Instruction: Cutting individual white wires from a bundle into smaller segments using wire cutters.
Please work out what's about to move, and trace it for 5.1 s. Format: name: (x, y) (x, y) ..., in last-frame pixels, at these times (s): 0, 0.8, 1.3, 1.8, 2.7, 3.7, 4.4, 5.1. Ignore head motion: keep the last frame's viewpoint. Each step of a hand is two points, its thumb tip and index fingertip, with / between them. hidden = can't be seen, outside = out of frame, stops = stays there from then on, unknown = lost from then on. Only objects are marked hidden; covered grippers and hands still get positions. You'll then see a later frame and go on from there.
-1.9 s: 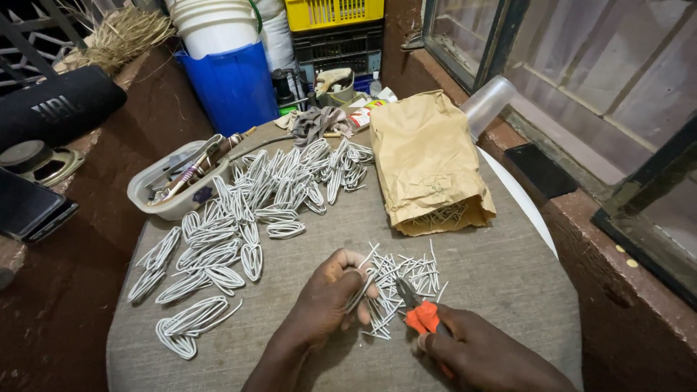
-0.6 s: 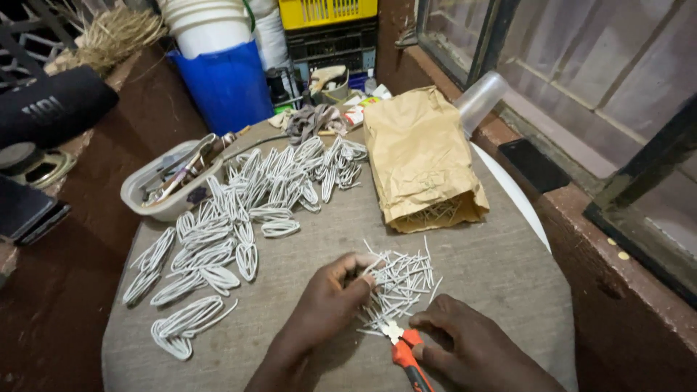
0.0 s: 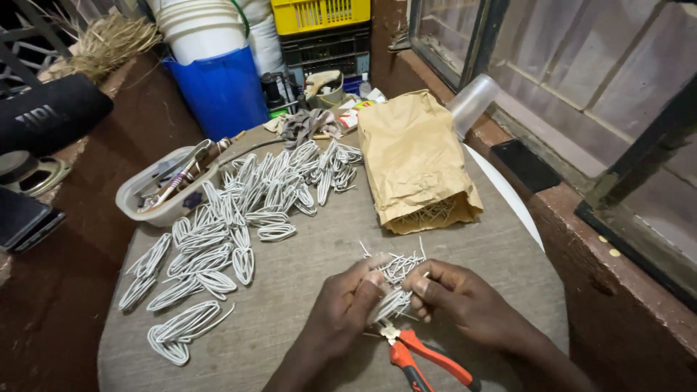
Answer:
folded white wire bundle: (390, 302) (373, 315) (346, 299) (320, 295) (362, 292) (318, 294) (301, 298) (280, 284)
left hand: (379, 276)/(394, 257) (371, 266)/(372, 292) (329, 246)/(347, 272) (302, 246)/(321, 274) (360, 289)/(372, 280) (308, 242)/(322, 262) (260, 245)/(291, 278) (239, 250)/(278, 273)
right hand: (415, 285)/(406, 295) (415, 269)/(402, 289) (417, 277)/(404, 291) (389, 295)/(384, 315) (432, 283)/(431, 286) (436, 277)/(415, 294) (421, 317)/(403, 332) (377, 364)/(353, 367)

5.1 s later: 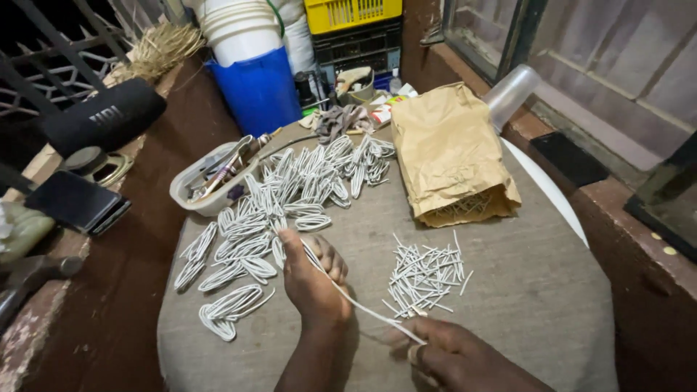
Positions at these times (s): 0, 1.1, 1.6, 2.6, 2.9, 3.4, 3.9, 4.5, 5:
orange-handled wire cutters: (436, 334) (436, 334) (436, 334) (436, 334) (444, 329) (450, 290) (437, 286) (426, 295) (430, 296)
folded white wire bundle: (319, 267) (329, 283) (338, 262) (320, 295) (317, 309) (321, 318) (315, 324) (402, 259) (406, 269)
left hand: (282, 234)/(317, 257) (295, 227)/(318, 249) (310, 225)/(339, 251) (412, 276)/(414, 271) (405, 270)/(402, 269) (409, 265)/(410, 256) (404, 267)/(406, 258) (404, 262)/(403, 279) (409, 259)/(408, 277)
right hand: (410, 347)/(386, 348) (362, 358)/(349, 342) (387, 346)/(362, 342) (467, 377)/(459, 344) (466, 351)/(481, 347) (456, 309)/(440, 318) (442, 310)/(454, 326) (437, 311)/(433, 315) (424, 342)/(430, 298)

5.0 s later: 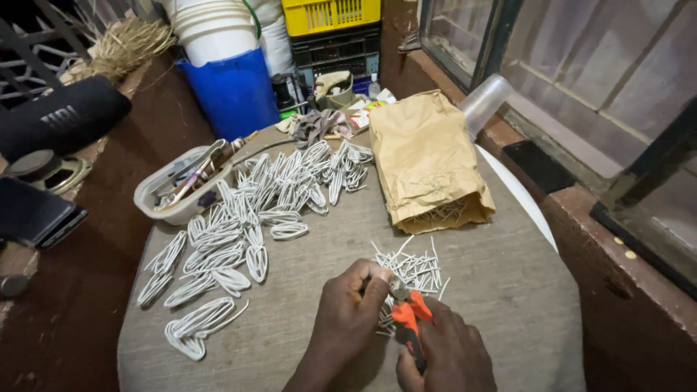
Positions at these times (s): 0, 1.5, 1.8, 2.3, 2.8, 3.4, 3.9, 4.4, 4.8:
orange-handled wire cutters: (409, 310) (417, 298) (420, 300) (419, 308) (438, 306) (419, 296) (416, 301) (442, 288) (422, 310)
folded white wire bundle: (386, 283) (290, 360) (291, 353) (372, 278) (370, 272) (305, 340) (301, 339) (385, 296) (376, 284)
left hand: (388, 272)/(387, 291) (388, 286)/(392, 298) (392, 288)/(395, 291) (367, 284)/(395, 272) (367, 278)/(371, 293) (387, 286)/(386, 302) (384, 289)/(380, 307) (388, 306)/(372, 320) (380, 290)/(374, 317)
right hand: (404, 356)/(409, 311) (410, 327)/(409, 284) (408, 319)/(417, 322) (411, 335)/(398, 325) (442, 336)/(429, 309) (420, 322)/(416, 284) (407, 322)/(423, 317) (427, 302)/(425, 292) (404, 329)/(399, 329)

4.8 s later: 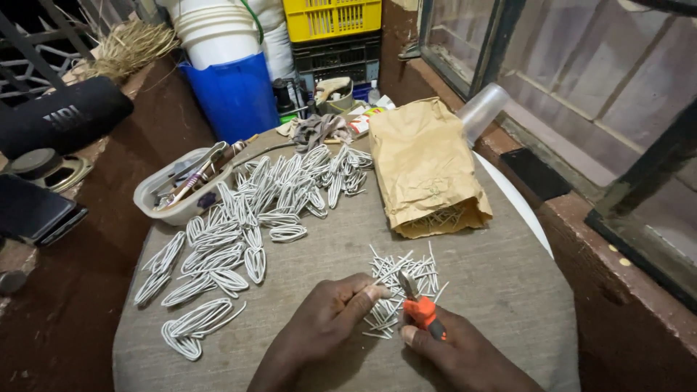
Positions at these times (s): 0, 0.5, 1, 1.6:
folded white wire bundle: (376, 284) (388, 289) (390, 292) (393, 293)
left hand: (379, 290)/(373, 317) (392, 296)/(378, 321) stops
right hand: (403, 330)/(397, 330) (434, 332)/(419, 305) (413, 323)/(410, 309) (406, 323)/(419, 319)

